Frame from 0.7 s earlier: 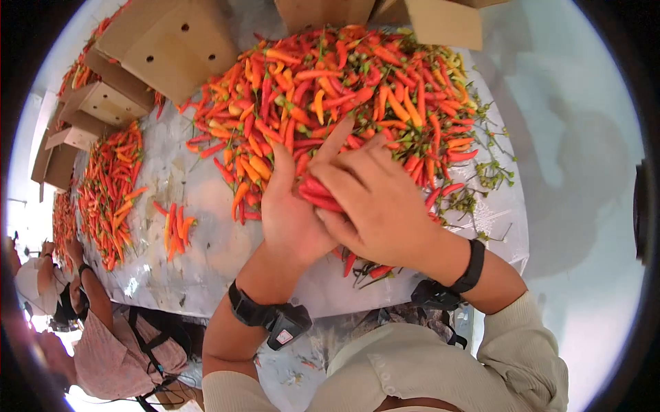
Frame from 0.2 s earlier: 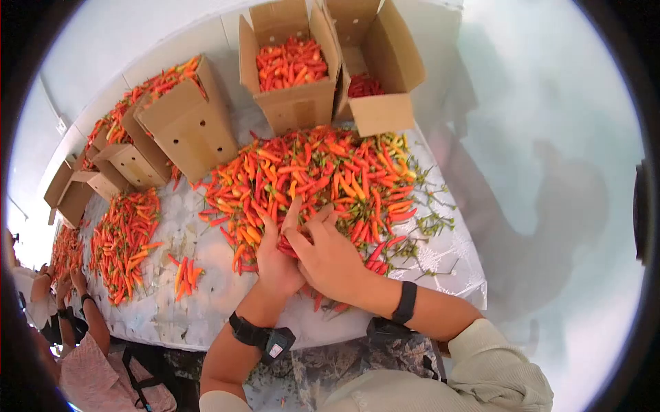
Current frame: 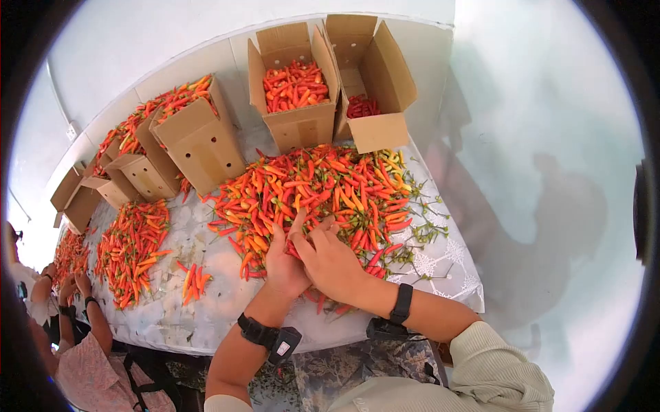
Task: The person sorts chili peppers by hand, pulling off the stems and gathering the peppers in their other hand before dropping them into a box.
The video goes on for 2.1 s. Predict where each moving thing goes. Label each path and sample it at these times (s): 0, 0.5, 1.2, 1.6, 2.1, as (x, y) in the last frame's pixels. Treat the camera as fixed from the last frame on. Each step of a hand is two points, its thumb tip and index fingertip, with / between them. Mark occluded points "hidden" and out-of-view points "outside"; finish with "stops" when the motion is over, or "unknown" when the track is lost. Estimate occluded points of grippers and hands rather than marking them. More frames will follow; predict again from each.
bunch of red chili peppers: (294, 247) (319, 228) hidden hidden hidden
orange-red chili pepper: hidden hidden hidden (314, 200) (310, 216)
left hand: (269, 223)/(306, 208) (265, 220)/(305, 204) (258, 218)/(269, 208) (300, 228)/(300, 226) (306, 230)/(296, 221)
right hand: (308, 260)/(296, 235) (326, 241)/(318, 210) (362, 117)/(374, 99) (334, 207)/(330, 194) (322, 210)/(328, 208)

